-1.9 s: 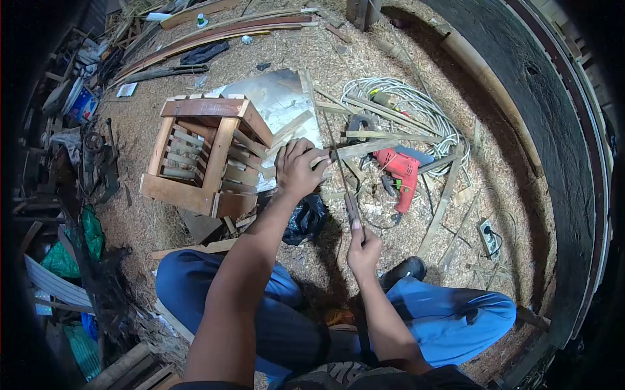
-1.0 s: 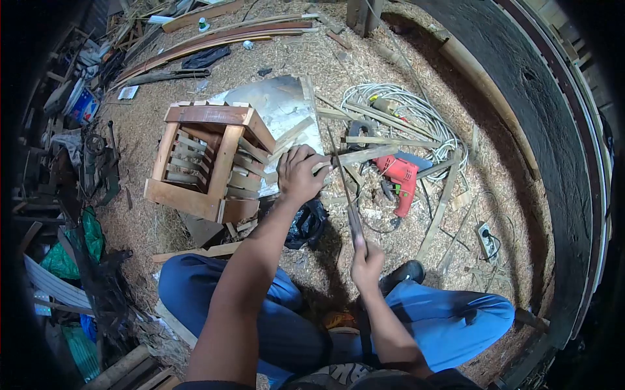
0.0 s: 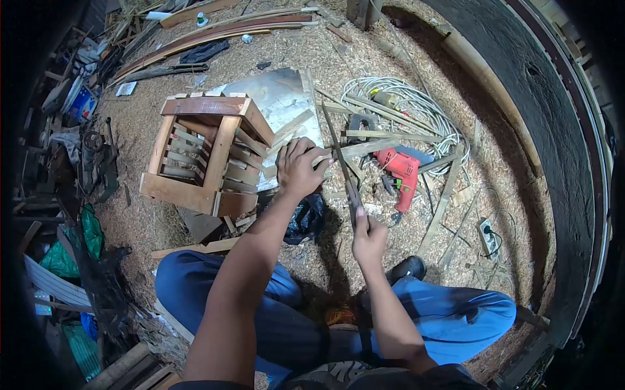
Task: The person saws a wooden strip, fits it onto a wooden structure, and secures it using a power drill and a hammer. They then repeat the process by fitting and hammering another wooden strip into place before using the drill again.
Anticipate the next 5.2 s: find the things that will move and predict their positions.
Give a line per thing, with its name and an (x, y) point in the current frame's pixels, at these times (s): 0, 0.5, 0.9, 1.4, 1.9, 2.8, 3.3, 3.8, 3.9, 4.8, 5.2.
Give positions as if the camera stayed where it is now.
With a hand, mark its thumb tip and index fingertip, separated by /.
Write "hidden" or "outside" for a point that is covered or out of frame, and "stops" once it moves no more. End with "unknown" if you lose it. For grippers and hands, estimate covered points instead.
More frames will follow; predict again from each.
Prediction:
hand saw: (345, 172) (347, 173) (348, 172) (404, 182) (439, 194) (420, 205) (395, 196) (351, 204) stops
pale wooden strip: (334, 156) (333, 158) (335, 155) (348, 122) (360, 147) (375, 176) (363, 159) (332, 165) stops
left hand: (330, 160)/(326, 153) (331, 161)/(328, 152) (327, 159)/(325, 148) (334, 125)/(335, 124) (338, 153)/(338, 156) (366, 182)/(363, 152) (354, 170)/(353, 144) (326, 171)/(327, 155) (326, 172)/(326, 157) (325, 163)/(321, 157) (325, 161)/(321, 157)
right hand: (360, 213)/(359, 237) (364, 208)/(359, 230) (367, 209)/(361, 231) (410, 243)/(400, 259) (440, 269)/(422, 284) (427, 264)/(410, 272) (409, 255)/(395, 260) (367, 239)/(365, 257) (366, 241)/(365, 259) (361, 248)/(360, 266) (361, 247)/(362, 265)

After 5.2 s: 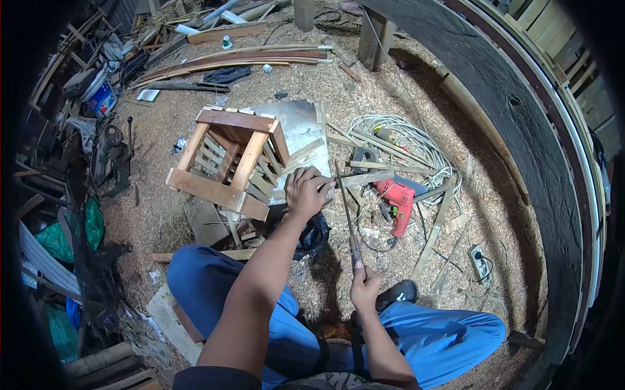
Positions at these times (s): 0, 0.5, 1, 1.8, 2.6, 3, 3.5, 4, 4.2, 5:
hand saw: (350, 222) (349, 223) (349, 211) (346, 204) (345, 201) (346, 208) (351, 221) (345, 197) (349, 216) (351, 221)
left hand: (331, 183)/(328, 179) (332, 181)/(328, 178) (330, 179)/(328, 177) (327, 163)/(321, 169) stops
right hand: (358, 260)/(358, 278) (359, 263)/(357, 280) (359, 245)/(357, 267) (356, 238)/(352, 257) (354, 235)/(353, 256) (355, 242)/(353, 262) (362, 251)/(359, 272) (356, 227)/(352, 249) (358, 250)/(356, 270) (361, 254)/(356, 271)

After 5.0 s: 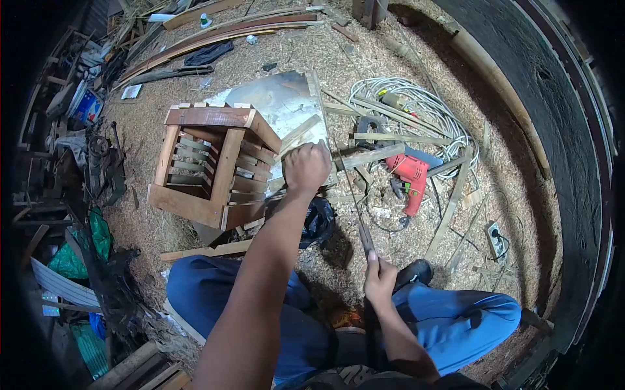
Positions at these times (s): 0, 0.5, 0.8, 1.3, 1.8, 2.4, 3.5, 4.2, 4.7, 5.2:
hand saw: (358, 211) (355, 201) (360, 219) (353, 191) (353, 204) (354, 202) (350, 189) (352, 188) (356, 201) (358, 215)
right hand: (371, 248)/(366, 266) (369, 239)/(365, 259) (372, 251)/(368, 268) (363, 232)/(359, 253) (361, 242)/(357, 260) (365, 241)/(361, 260) (362, 224)/(358, 244) (363, 225)/(359, 242) (370, 234)/(363, 256) (369, 252)/(363, 270)

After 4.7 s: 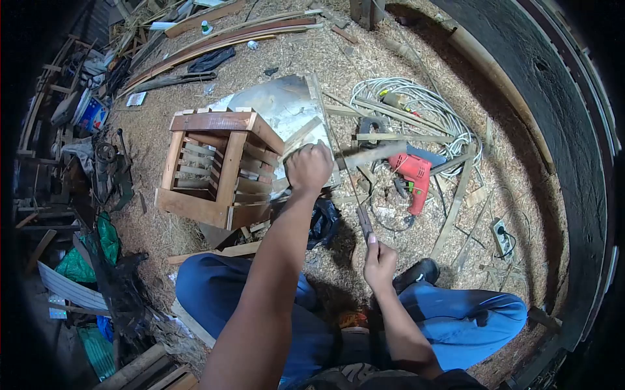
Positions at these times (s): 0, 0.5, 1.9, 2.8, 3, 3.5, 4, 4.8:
hand saw: (358, 201) (361, 215) (351, 181) (360, 204) (354, 186) (353, 186) (358, 201) (359, 208)
right hand: (373, 233)/(367, 255) (373, 251)/(367, 270) (365, 221)/(360, 239) (371, 242)/(367, 261) (367, 220)/(363, 239) (367, 216)/(362, 235) (372, 240)/(367, 263) (370, 247)/(366, 262)

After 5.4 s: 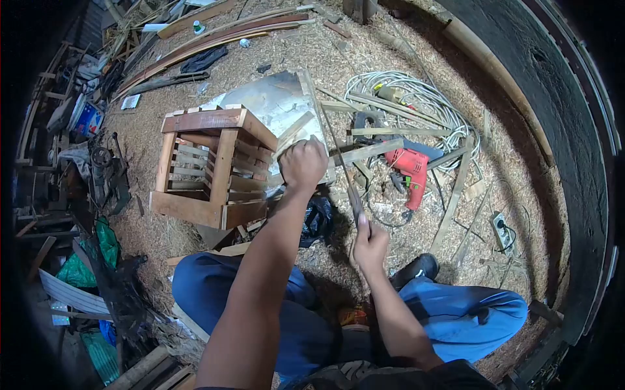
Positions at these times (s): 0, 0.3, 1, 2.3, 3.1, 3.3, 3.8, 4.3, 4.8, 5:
hand saw: (348, 177) (353, 195) (358, 205) (350, 181) (347, 175) (356, 202) (353, 190) (347, 175) (364, 178) (375, 181)
right hand: (362, 218)/(358, 237) (367, 236)/(362, 252) (371, 241)/(369, 259) (367, 217)/(369, 240) (365, 214)/(364, 234) (370, 240)/(369, 258) (369, 228)/(366, 247) (362, 213)/(365, 235) (380, 225)/(370, 249) (388, 218)/(380, 243)

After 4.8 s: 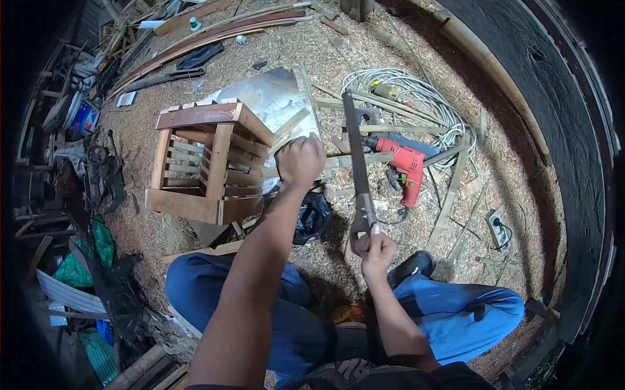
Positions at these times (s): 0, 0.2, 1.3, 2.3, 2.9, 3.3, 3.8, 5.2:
hand saw: (360, 175) (371, 179) (536, 133) (448, 50) (466, 82) (467, 87) (463, 91) (454, 136)
pale wooden strip: (329, 163) (329, 163) (375, 139) (352, 125) (375, 132) (380, 135) (437, 132) (443, 132)
left hand: (316, 134)/(311, 146) (319, 136)/(311, 148) (364, 154)/(344, 131) (336, 149)/(313, 115) (354, 154)/(331, 127) (361, 156)/(339, 132) (367, 161)/(347, 135) (357, 130)/(359, 107)
right hand: (376, 222)/(366, 246) (383, 215)/(376, 240) (533, 191)/(515, 204) (472, 73)/(438, 79) (484, 90)/(453, 96) (484, 95)/(457, 99) (485, 101)/(463, 104) (471, 105)/(463, 100)

